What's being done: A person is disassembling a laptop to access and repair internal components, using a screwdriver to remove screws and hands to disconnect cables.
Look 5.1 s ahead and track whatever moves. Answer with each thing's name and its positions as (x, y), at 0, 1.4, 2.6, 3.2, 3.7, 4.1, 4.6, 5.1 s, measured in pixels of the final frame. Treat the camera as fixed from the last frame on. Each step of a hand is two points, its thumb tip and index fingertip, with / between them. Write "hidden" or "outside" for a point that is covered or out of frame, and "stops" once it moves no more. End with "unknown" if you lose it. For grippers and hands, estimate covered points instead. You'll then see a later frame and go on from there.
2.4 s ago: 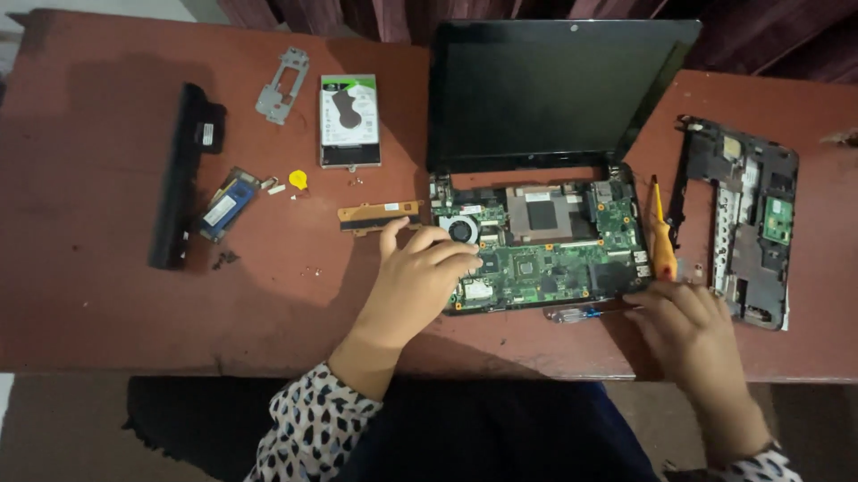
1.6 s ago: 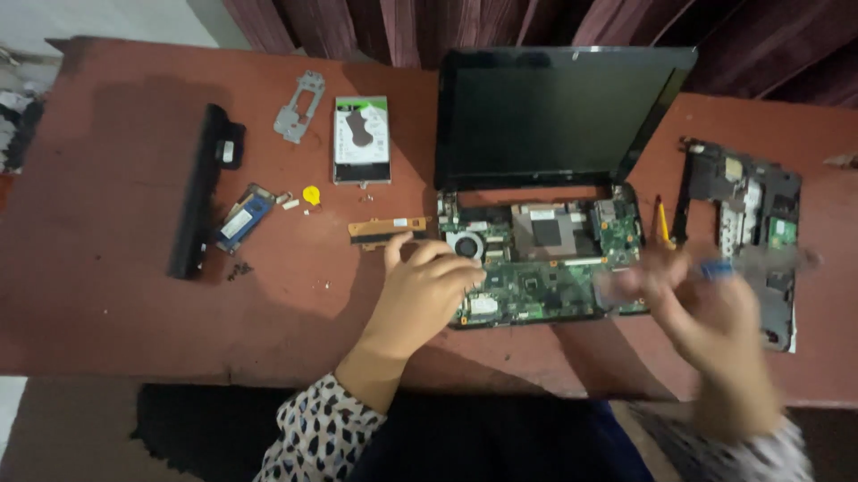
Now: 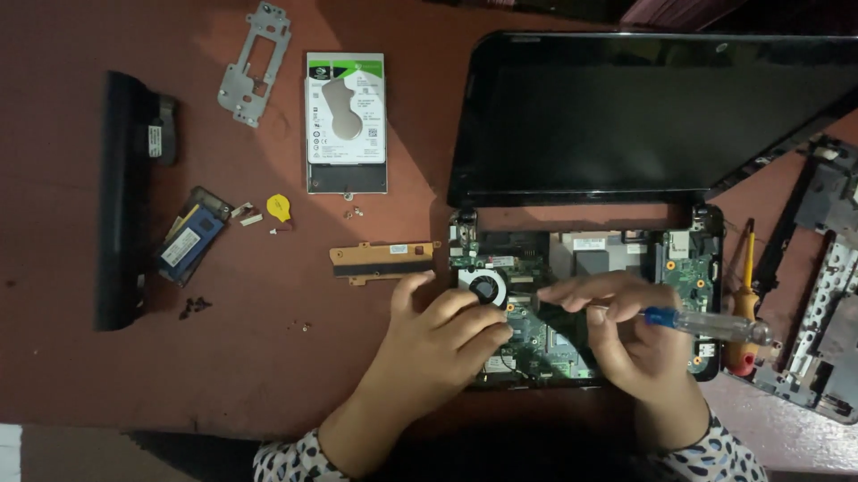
clear and blue handled screwdriver: (677, 320) (814, 349) (728, 398) stops
small ribbon cable with white connectors: (247, 214) hidden (517, 277) (515, 288) stops
left hand: (494, 325)/(501, 331) (212, 226)/(245, 212) (511, 287)/(513, 285) (499, 296)/(497, 291) (501, 288)/(494, 297) stops
right hand: (597, 312)/(604, 310) (812, 347)/(820, 352) (534, 293)/(534, 286) (532, 296)/(529, 289) (529, 296)/(522, 291) (531, 289)/(528, 284) (532, 295)/(526, 297) (535, 293)/(526, 296)

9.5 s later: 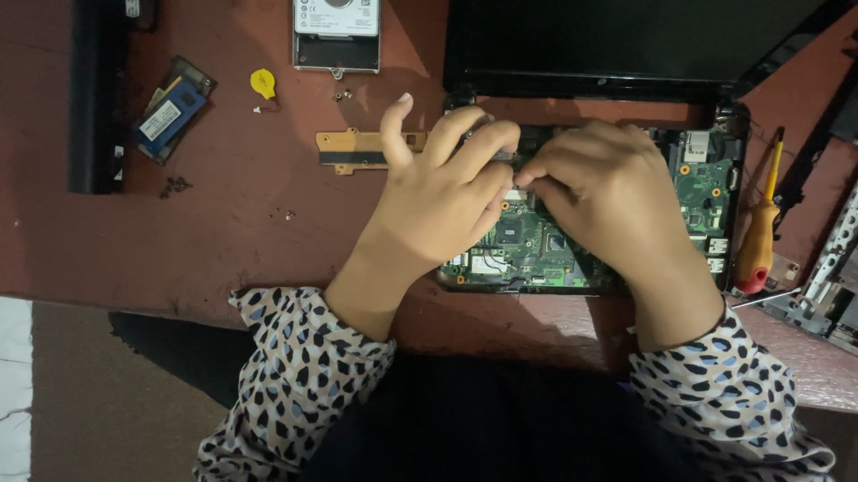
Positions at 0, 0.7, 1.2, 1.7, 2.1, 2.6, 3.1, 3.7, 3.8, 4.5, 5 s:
left hand: (502, 168)/(485, 187) (499, 164)/(485, 181) (495, 158)/(485, 182) (491, 157)/(481, 186) (496, 162)/(482, 186) (500, 176)/(485, 189) (502, 179)/(488, 193) (507, 177)/(496, 193) (505, 178)/(502, 183) (505, 169)/(489, 202) (509, 169)/(499, 195)
right hand: (529, 173)/(522, 182) (525, 180)/(520, 180) (532, 188)/(531, 181) (530, 187)/(530, 187) (531, 189)/(532, 186) (531, 194)/(532, 196) (533, 192)/(540, 199) (532, 197)/(536, 182) (534, 189)/(537, 183) (539, 190)/(539, 185) (540, 182)/(545, 184)

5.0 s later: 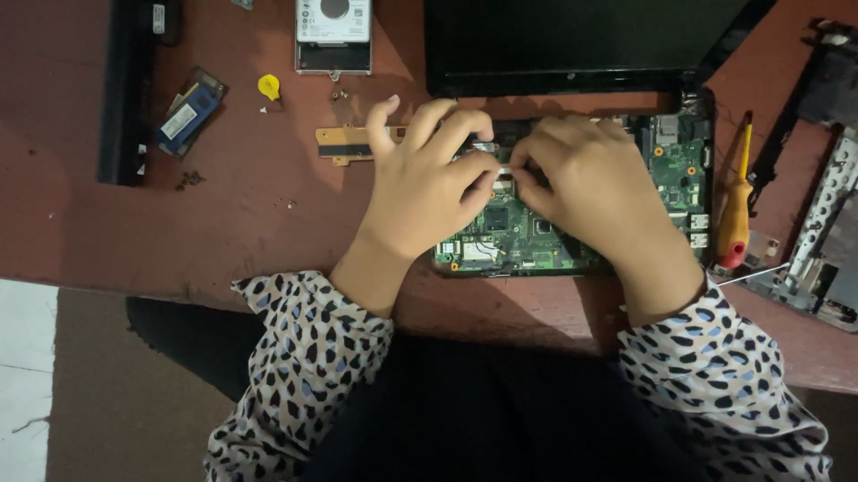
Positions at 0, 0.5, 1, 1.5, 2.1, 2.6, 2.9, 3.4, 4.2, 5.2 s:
left hand: (490, 152)/(482, 177) (476, 155)/(479, 159) (467, 172)/(474, 191) (475, 178)/(480, 190) (476, 182)/(481, 191) (477, 167)/(480, 182) (480, 164)/(478, 180) (478, 163)/(473, 181) (477, 141)/(479, 178) (480, 142)/(480, 179)

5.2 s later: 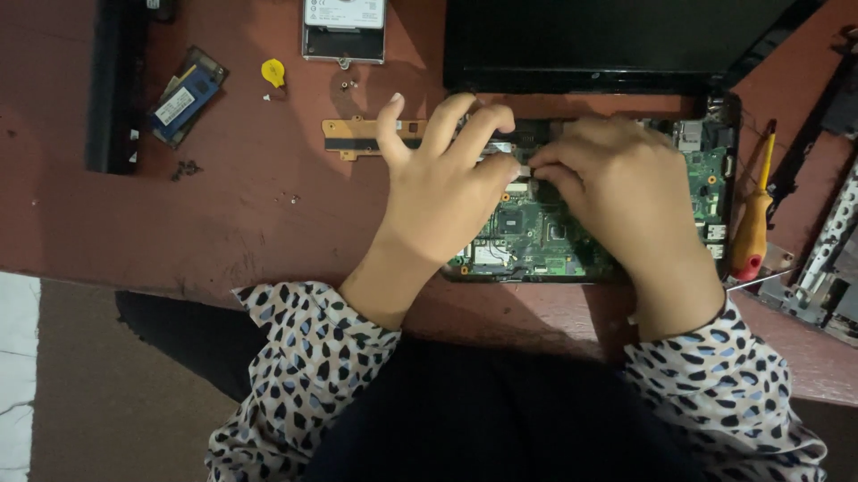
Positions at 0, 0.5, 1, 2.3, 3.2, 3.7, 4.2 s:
left hand: (498, 141)/(496, 180) (500, 147)/(491, 185) (501, 155)/(488, 179) (499, 162)/(492, 186) (495, 134)/(491, 171) (481, 137)/(482, 158) (478, 163)/(475, 161)
right hand: (545, 162)/(541, 164) (538, 158)/(543, 162) (535, 161)/(541, 167) (533, 159)/(540, 161) (539, 156)/(543, 159) (545, 153)/(553, 149) (568, 149)/(587, 136)

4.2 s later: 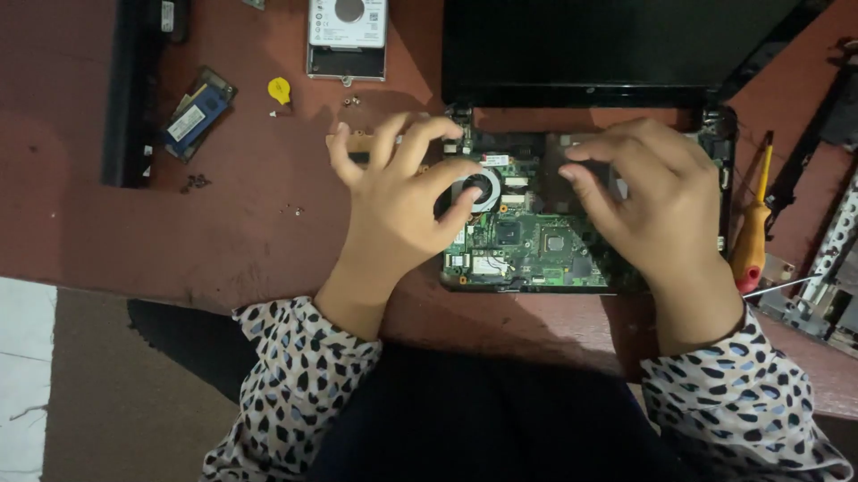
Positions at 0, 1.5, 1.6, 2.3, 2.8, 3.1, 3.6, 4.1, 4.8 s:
left hand: (474, 178)/(471, 177) (497, 264)/(497, 262) (495, 261)/(484, 273) (467, 237)/(458, 253) (472, 225)/(459, 250) (465, 227)/(461, 255) (469, 235)/(462, 254) (475, 236)/(466, 247) (465, 236)/(457, 256)
right hand: (560, 166)/(579, 152) (778, 195)/(793, 177) (823, 221)/(818, 219) (749, 239)/(777, 228) (737, 239)/(772, 232) (732, 240)/(772, 234) (732, 243)/(770, 231) (725, 240)/(768, 229) (718, 239)/(757, 226)

